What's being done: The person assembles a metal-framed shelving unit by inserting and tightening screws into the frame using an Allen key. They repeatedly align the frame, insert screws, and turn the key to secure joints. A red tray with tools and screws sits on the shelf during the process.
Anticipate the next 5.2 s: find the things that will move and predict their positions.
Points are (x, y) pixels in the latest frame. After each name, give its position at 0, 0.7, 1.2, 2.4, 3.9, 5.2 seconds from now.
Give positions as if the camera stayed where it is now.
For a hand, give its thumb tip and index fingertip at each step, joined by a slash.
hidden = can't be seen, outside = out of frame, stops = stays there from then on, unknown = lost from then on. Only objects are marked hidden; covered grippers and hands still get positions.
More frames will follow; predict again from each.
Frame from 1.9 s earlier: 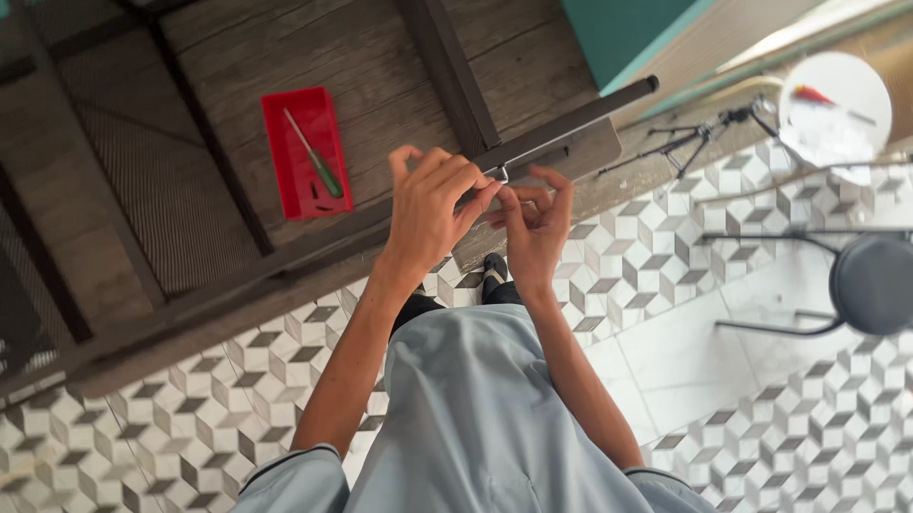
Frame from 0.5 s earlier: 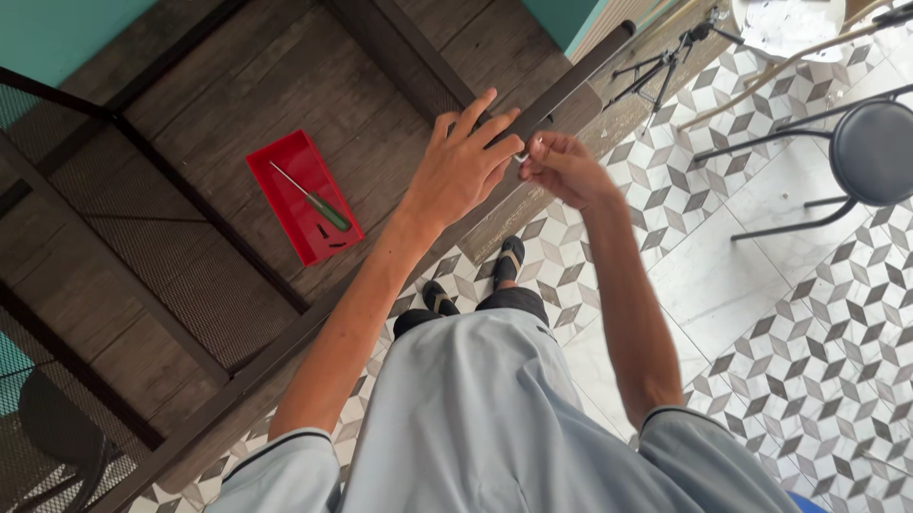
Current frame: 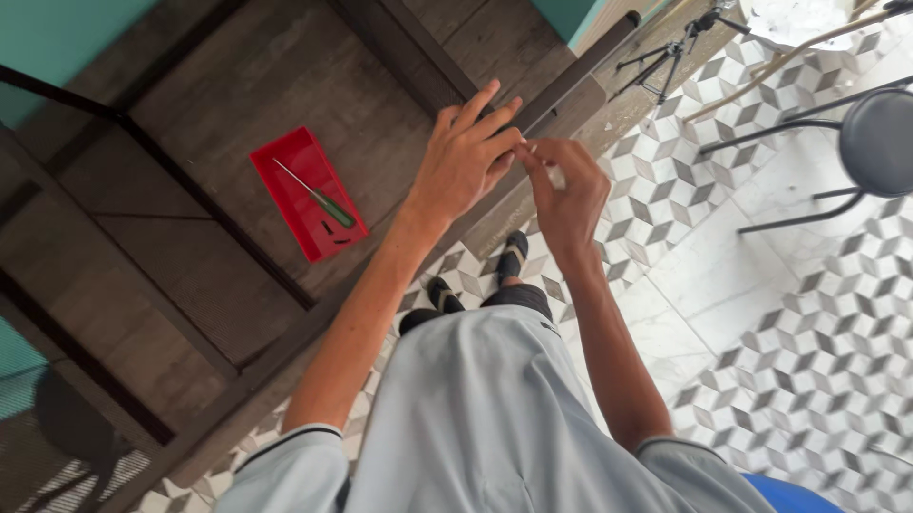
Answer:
silver Allen key: (525, 145) (518, 157) (524, 165) (521, 146) (524, 145) (514, 139)
left hand: (510, 155)/(512, 142) (514, 154)/(515, 144) (505, 147)/(521, 149) (510, 144)/(510, 136) (520, 133)/(513, 106) (518, 134)/(509, 104)
right hand: (523, 151)/(530, 146) (522, 161)/(531, 164) (519, 174)/(512, 173) (535, 122)/(531, 135) (505, 163)/(494, 157) (526, 139)/(515, 133)

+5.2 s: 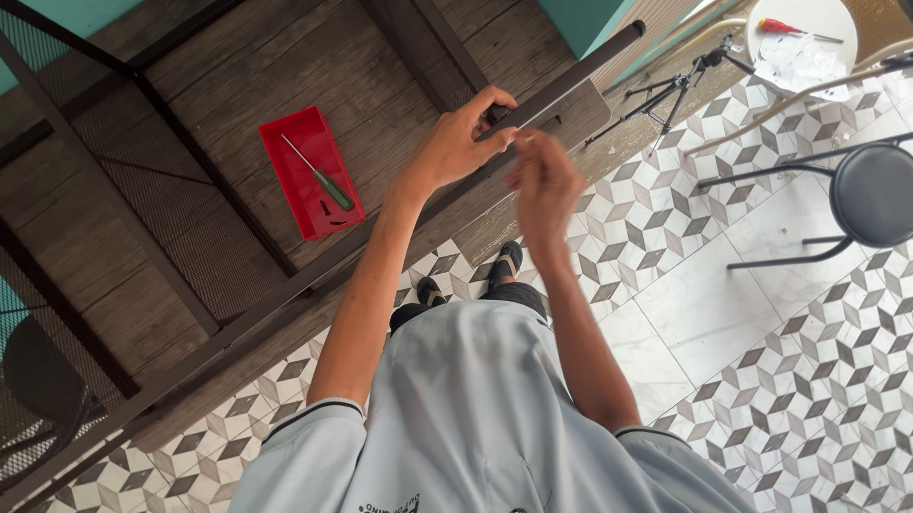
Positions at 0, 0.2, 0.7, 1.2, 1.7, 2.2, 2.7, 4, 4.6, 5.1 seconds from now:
silver Allen key: (514, 140) (517, 144) (524, 155) (531, 136) (549, 143) (567, 141) (568, 140) (559, 138) (569, 140) (566, 132)
left hand: (517, 136)/(512, 106) (515, 133)/(513, 106) (522, 143)/(519, 112) (529, 130)/(518, 98) (546, 142)/(535, 108) (559, 130)/(557, 105) (574, 134)/(559, 94) (555, 135)/(546, 102) (567, 137)/(559, 101) (557, 138)/(557, 98)
right hand: (525, 141)/(515, 134) (513, 151)/(505, 137) (507, 170)/(507, 167) (530, 142)/(521, 152) (570, 130)/(566, 134) (585, 133)/(584, 125) (580, 148)/(566, 136) (561, 150)/(556, 146) (583, 135)/(577, 137) (590, 121)/(582, 112)

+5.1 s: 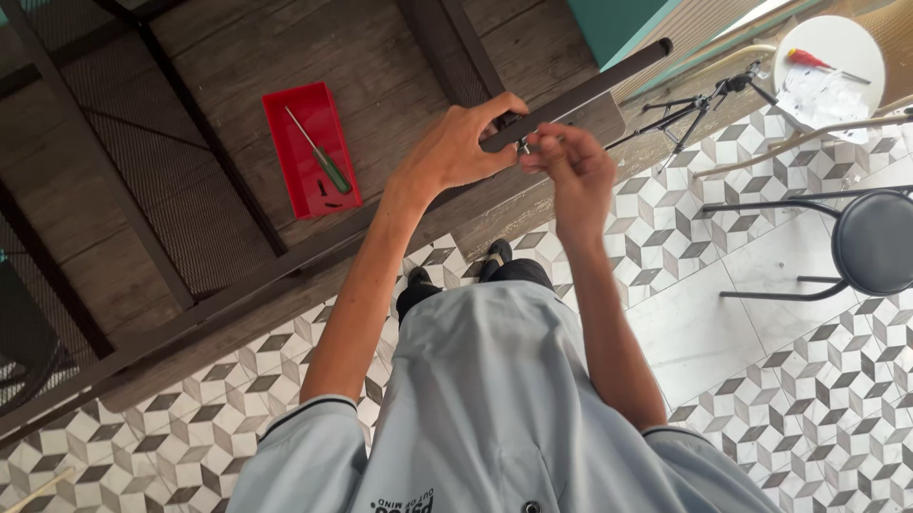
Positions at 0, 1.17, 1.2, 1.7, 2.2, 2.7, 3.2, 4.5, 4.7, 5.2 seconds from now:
silver Allen key: (525, 147) (507, 155) (509, 158) (516, 148) (508, 143) (499, 139) (497, 150) (510, 134) (503, 123) (508, 123)
left hand: (513, 152)/(518, 112) (512, 141)/(504, 106) (513, 141)/(505, 105) (508, 138)/(496, 105) (503, 140)/(494, 106) (505, 130)/(498, 101) (506, 140)/(498, 108) (500, 132)/(495, 95) (501, 133)/(498, 93) (494, 99)/(510, 81)
right hand: (549, 140)/(543, 129) (486, 169)/(494, 164) (485, 169)/(485, 161) (529, 153)/(516, 136) (529, 128)/(553, 115) (502, 154)/(502, 153) (506, 153)/(497, 157) (528, 126)/(533, 133) (514, 126)/(522, 126) (497, 139)/(499, 128)

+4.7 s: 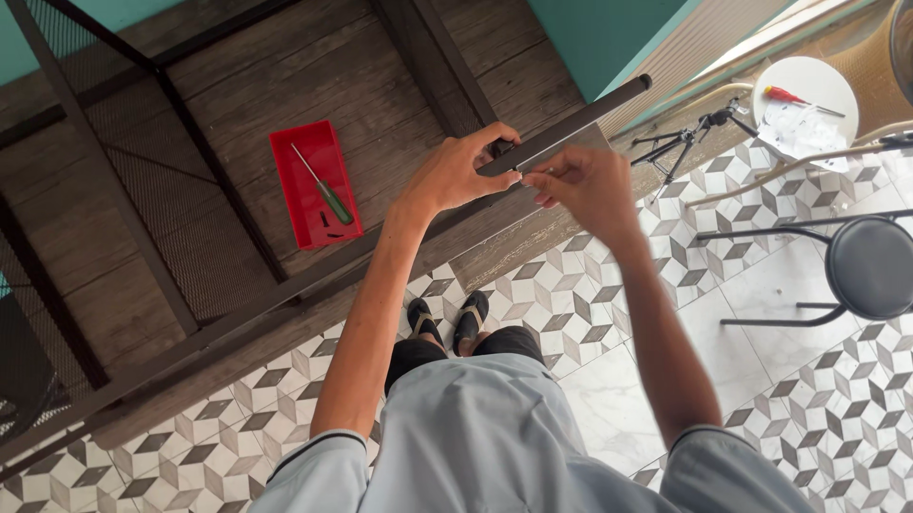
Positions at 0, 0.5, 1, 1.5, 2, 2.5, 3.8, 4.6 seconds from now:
silver Allen key: (521, 175) (525, 175) (532, 186) (533, 186) (535, 183) (538, 184) (534, 193) (544, 198)
left hand: (518, 183)/(513, 145) (511, 152)/(525, 135) (537, 180)/(522, 148) (536, 181)/(523, 148) (533, 184)/(524, 144) (532, 184)/(526, 146) (528, 186)/(529, 178) (533, 182)/(540, 177)
right hand: (532, 178)/(538, 177) (515, 190)/(518, 180) (505, 218)/(501, 203) (515, 194)/(529, 185) (548, 185)/(540, 181) (553, 171)/(543, 171) (524, 215)/(519, 201) (561, 197)/(557, 187)

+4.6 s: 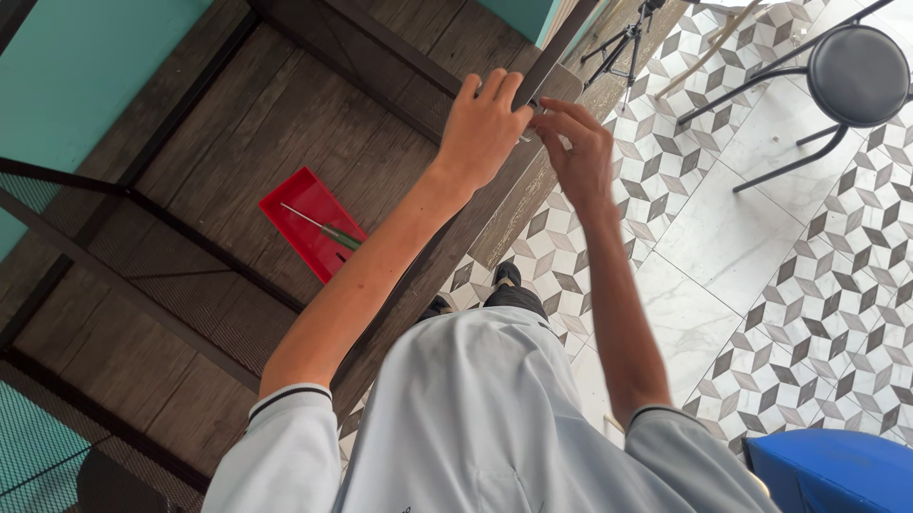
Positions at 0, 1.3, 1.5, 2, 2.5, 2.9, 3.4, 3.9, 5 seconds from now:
silver Allen key: (525, 137) (556, 149) (579, 150) (569, 140) (511, 206) (492, 225) (483, 259) (475, 213) (477, 190)
left hand: (508, 128)/(513, 121) (544, 143)/(542, 134) (553, 147)/(546, 139) (556, 129)/(545, 120) (366, 189)/(361, 184) (323, 265)/(321, 259) (311, 237)/(299, 225) (372, 167)/(364, 152) (445, 119)/(434, 104)
right hand: (540, 129)/(533, 120) (571, 149)/(567, 140) (587, 157)/(584, 149) (575, 156)/(571, 150) (520, 220)/(512, 214) (495, 236)/(490, 231) (486, 262)/(484, 261) (477, 226)/(475, 224) (476, 194)/(477, 201)

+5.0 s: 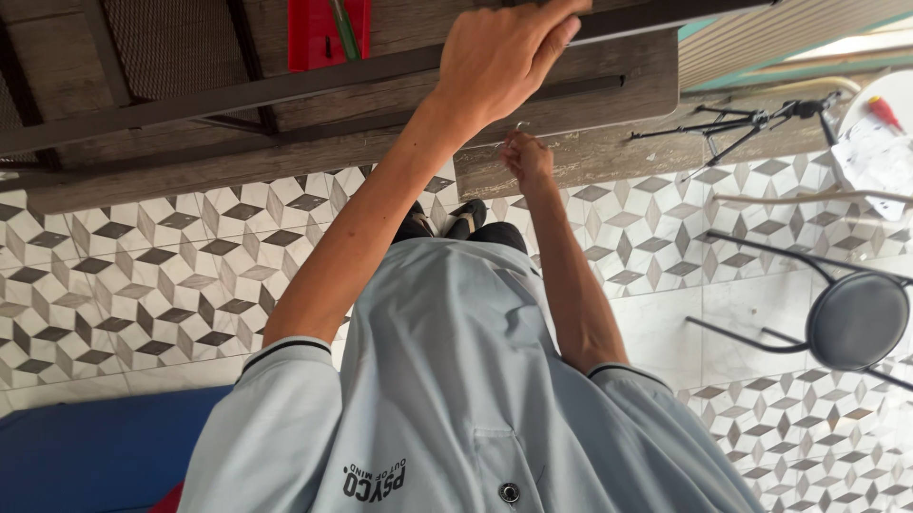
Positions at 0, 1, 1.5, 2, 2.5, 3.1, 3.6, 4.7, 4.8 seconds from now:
silver Allen key: (519, 127) (505, 129) (508, 128) (518, 127) (520, 122) (522, 123) (525, 127) (521, 158) (519, 150)
left hand: (574, 27)/outside (546, 25)/(503, 31) (544, 35)/(512, 20) (558, 31)/outside (561, 21)/(519, 28) (569, 20)/outside (562, 27)/outside (513, 155)/(513, 157) (511, 155)/(512, 157)
right hand: (515, 131)/(510, 137) (517, 132)/(512, 128) (519, 127)/(516, 125) (533, 121)/(525, 121) (533, 117)/(533, 119) (534, 114)/(534, 121) (536, 118)/(534, 121) (526, 141)/(522, 144) (526, 142)/(522, 135)

